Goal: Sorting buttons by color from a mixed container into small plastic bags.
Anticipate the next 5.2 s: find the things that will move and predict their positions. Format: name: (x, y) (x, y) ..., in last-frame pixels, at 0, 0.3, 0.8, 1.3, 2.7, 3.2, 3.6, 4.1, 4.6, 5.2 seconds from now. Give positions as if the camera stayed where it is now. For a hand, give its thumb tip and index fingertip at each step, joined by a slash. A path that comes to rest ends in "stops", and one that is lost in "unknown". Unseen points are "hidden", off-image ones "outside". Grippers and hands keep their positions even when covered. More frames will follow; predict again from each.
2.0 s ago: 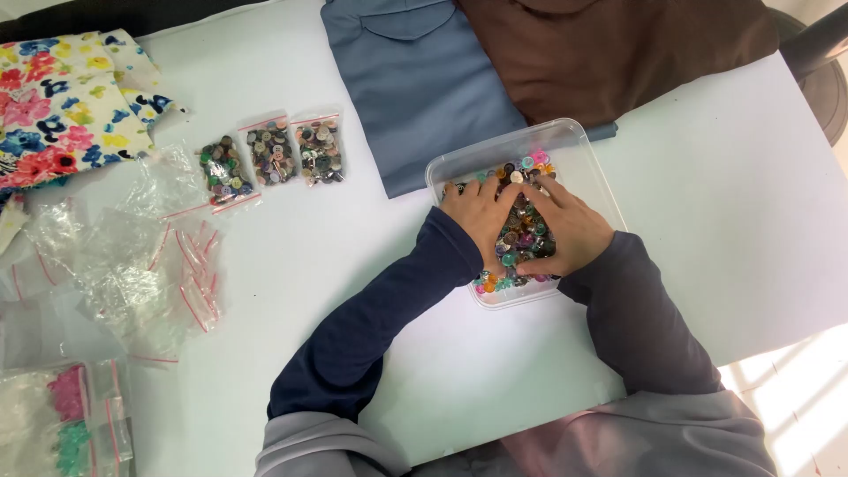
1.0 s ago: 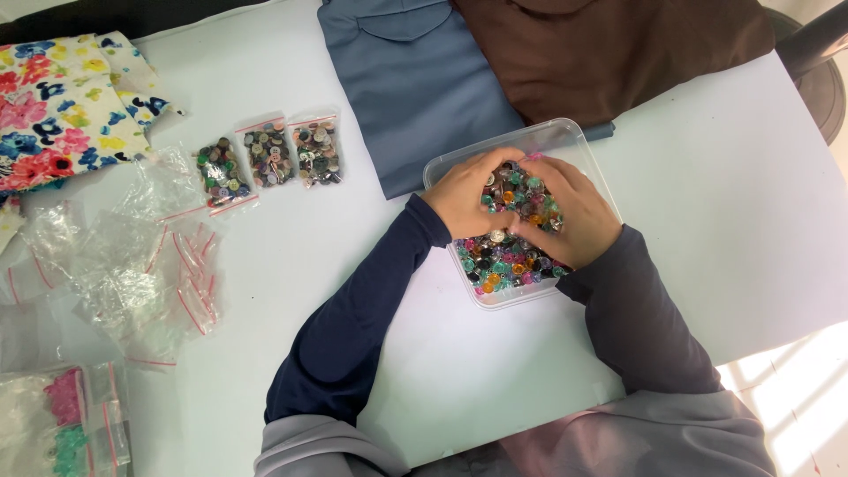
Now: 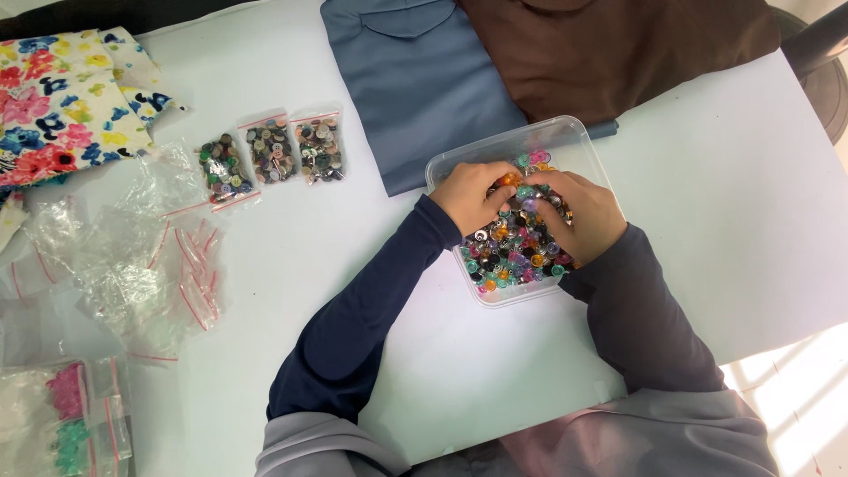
orange button: (509, 179) (508, 176) (510, 192) hidden (398, 232) (361, 259) (337, 276) (336, 278) (325, 280) (325, 280)
orange button: hidden hidden hidden hidden (536, 209) (434, 238) (379, 254) (385, 252) (364, 265) (364, 265)
left hand: (514, 184)/(520, 179) (510, 181)/(523, 169) (514, 211)/(519, 184) (507, 242)/(514, 195) (412, 224)/(409, 212) (361, 261)/(357, 254) (359, 273)/(359, 263) (356, 269)/(360, 257) (361, 276)/(361, 251) (481, 281)/(484, 270)
right hand: (536, 199)/(525, 176) (535, 196)/(521, 177) (537, 209)/(519, 188) (518, 241)/(521, 220) (536, 210)/(531, 192) (381, 273)/(378, 262) (381, 257)/(377, 248) (390, 256)/(376, 249) (381, 272)/(365, 257) (533, 235)/(517, 220)

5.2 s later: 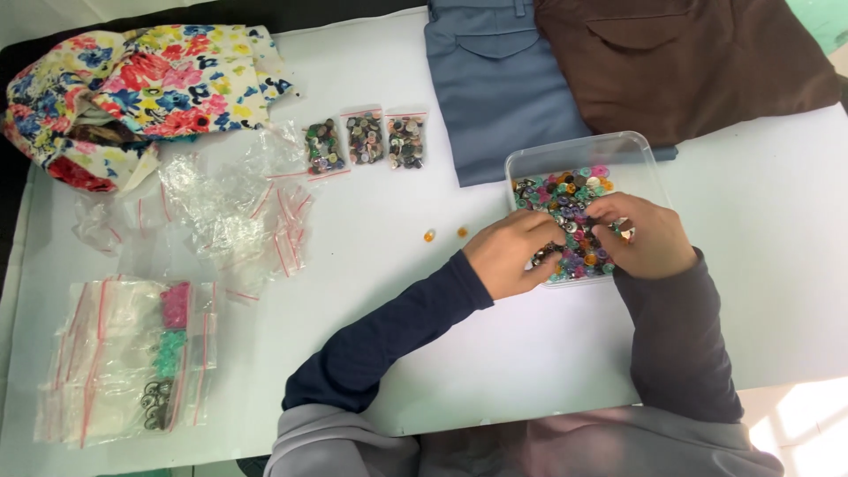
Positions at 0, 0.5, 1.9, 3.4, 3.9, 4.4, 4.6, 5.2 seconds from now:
orange button: hidden hidden (378, 229) hidden (363, 252) stops
left hand: (555, 255)/(559, 246) (549, 233)/(535, 241) (379, 237)/(373, 226) (389, 258)/(385, 239) (580, 277)/(582, 211) (560, 256)/(565, 218) (561, 248)/(563, 222) (568, 194)/(584, 173)
right hand: (602, 228)/(589, 213) (574, 249)/(578, 235) (444, 249)/(434, 239) (450, 253)/(443, 237) (622, 261)/(611, 208) (588, 271)/(583, 217) (585, 251)/(577, 210) (584, 211)/(585, 188)

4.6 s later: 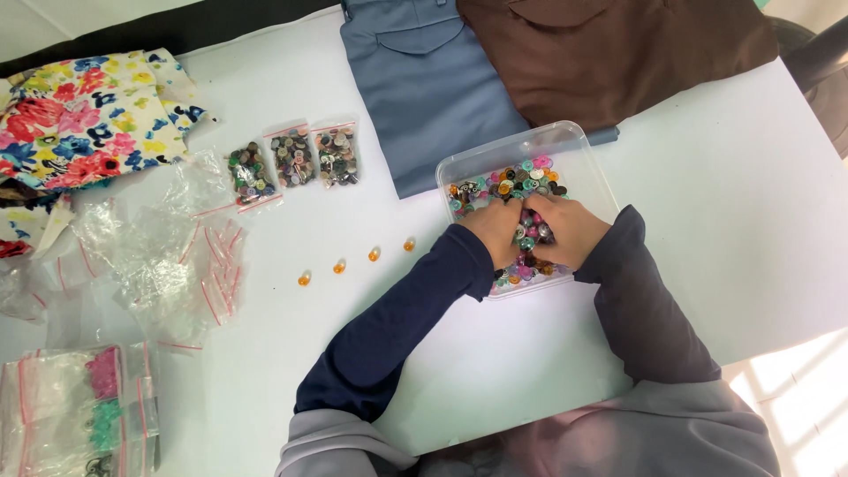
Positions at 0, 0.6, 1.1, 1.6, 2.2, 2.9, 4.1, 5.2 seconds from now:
orange button: hidden hidden hidden hidden hidden (532, 211) (344, 297) hidden
orange button: hidden hidden hidden hidden hidden hidden (376, 295) (409, 260)
left hand: (511, 246)/(509, 218) (505, 192)/(519, 167) (522, 221)/(515, 190) (504, 218)/(502, 193) (533, 234)/(530, 207) (536, 218)/(530, 206) (337, 304)/(331, 300) (387, 294)/(377, 287)
right hand: (533, 248)/(520, 204) (523, 208)/(520, 185) (543, 199)/(536, 181) (540, 246)/(526, 212) (535, 204)/(528, 188) (548, 194)/(539, 183) (374, 301)/(361, 298) (393, 316)/(384, 309)

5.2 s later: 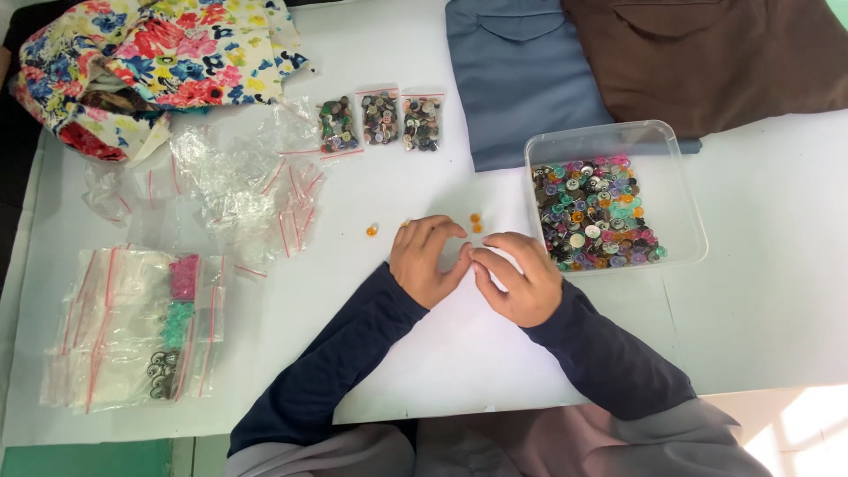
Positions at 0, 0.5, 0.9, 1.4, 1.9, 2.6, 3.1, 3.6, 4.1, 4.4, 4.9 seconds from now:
orange button: hidden hidden hidden (587, 202) (383, 239) (375, 242) stops
orange button: hidden hidden hidden (630, 198) (434, 274) hidden hidden (410, 238) stops
left hand: (468, 246)/(462, 236) (576, 227)/(584, 211) (565, 214)/(571, 213) (598, 205)/(594, 197) (387, 241)/(383, 232) (375, 255)/(375, 238) (372, 248)/(377, 229) (389, 249)/(379, 220) (568, 200)/(577, 172) (554, 185)/(555, 190) (563, 186)/(563, 183)
right hand: (476, 263)/(471, 253) (605, 212)/(602, 192) (602, 214)/(599, 207) (651, 179)/(647, 175) (433, 279)/(423, 280) (404, 248)/(383, 233) (404, 244)/(389, 235) (431, 268)/(420, 243) (622, 183)/(593, 163) (594, 198)/(572, 176) (599, 195)/(593, 185)

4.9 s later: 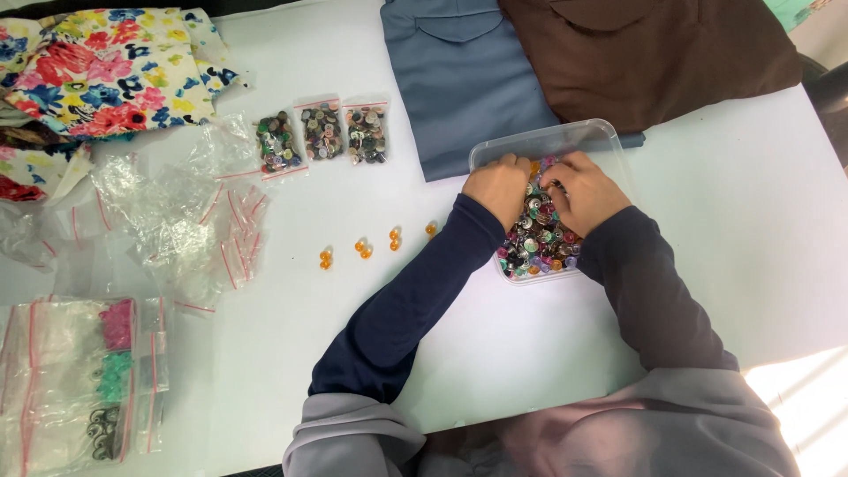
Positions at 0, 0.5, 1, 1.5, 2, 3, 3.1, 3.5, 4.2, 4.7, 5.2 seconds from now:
orange button: hidden hidden hidden hidden hidden hidden hidden (561, 171) (327, 276) (281, 271) hidden
left hand: (514, 186)/(514, 182) (508, 163)/(521, 146) (530, 180)/(537, 172) (538, 187)/(538, 184) (550, 167)/(569, 143) (516, 183)/(515, 183) (518, 183)/(517, 183) (536, 177)/(531, 165) (296, 277)/(291, 261) (292, 278)/(286, 267) (242, 279)/(217, 264)
right hand: (551, 191)/(544, 181) (584, 168)/(563, 165) (553, 182)/(551, 173) (559, 184)/(554, 177) (570, 170)/(562, 168) (563, 181)/(556, 168) (557, 190)/(552, 182) (565, 179)/(561, 168) (333, 278)/(322, 271) (287, 272)/(279, 264) (287, 274)/(273, 263)

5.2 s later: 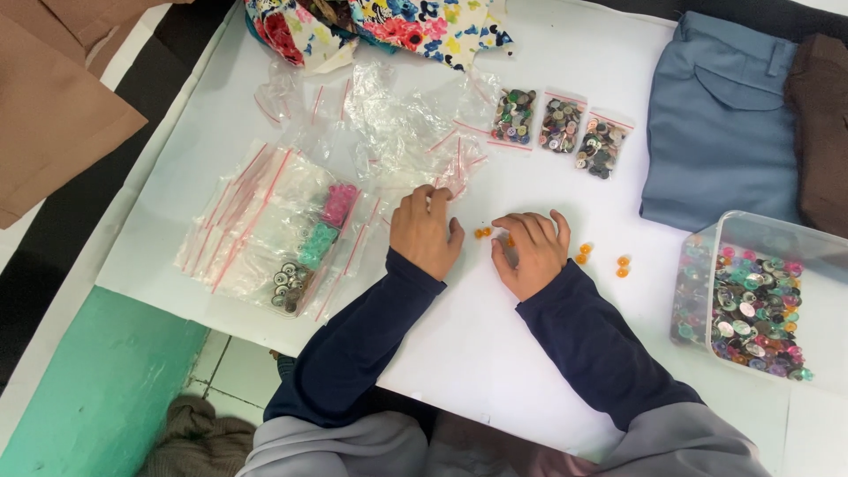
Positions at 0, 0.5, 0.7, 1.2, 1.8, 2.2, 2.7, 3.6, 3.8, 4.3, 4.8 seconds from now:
small clear zip bag: (440, 186) (443, 193) (460, 201) (492, 238) (501, 256) (498, 267) (490, 271) (481, 269) (482, 270) (482, 274) (479, 280)
left hand: (451, 222)/(446, 199) (437, 214)/(435, 199) (462, 217)/(469, 207) (515, 267)/(527, 253) (491, 260)/(488, 245) (495, 249)/(504, 253) (500, 240)/(509, 248) (494, 244)/(513, 241) (493, 245)/(513, 243) (501, 251)/(517, 242) (496, 267)/(500, 276)
right hand: (496, 238)/(495, 223) (503, 238)/(499, 228) (504, 247)/(503, 232) (507, 259)/(514, 249) (531, 249)/(525, 243) (523, 249)/(521, 242) (509, 250)/(508, 242) (513, 258)/(515, 251) (514, 251)/(514, 247) (509, 259)/(510, 252) (516, 284)/(508, 283)

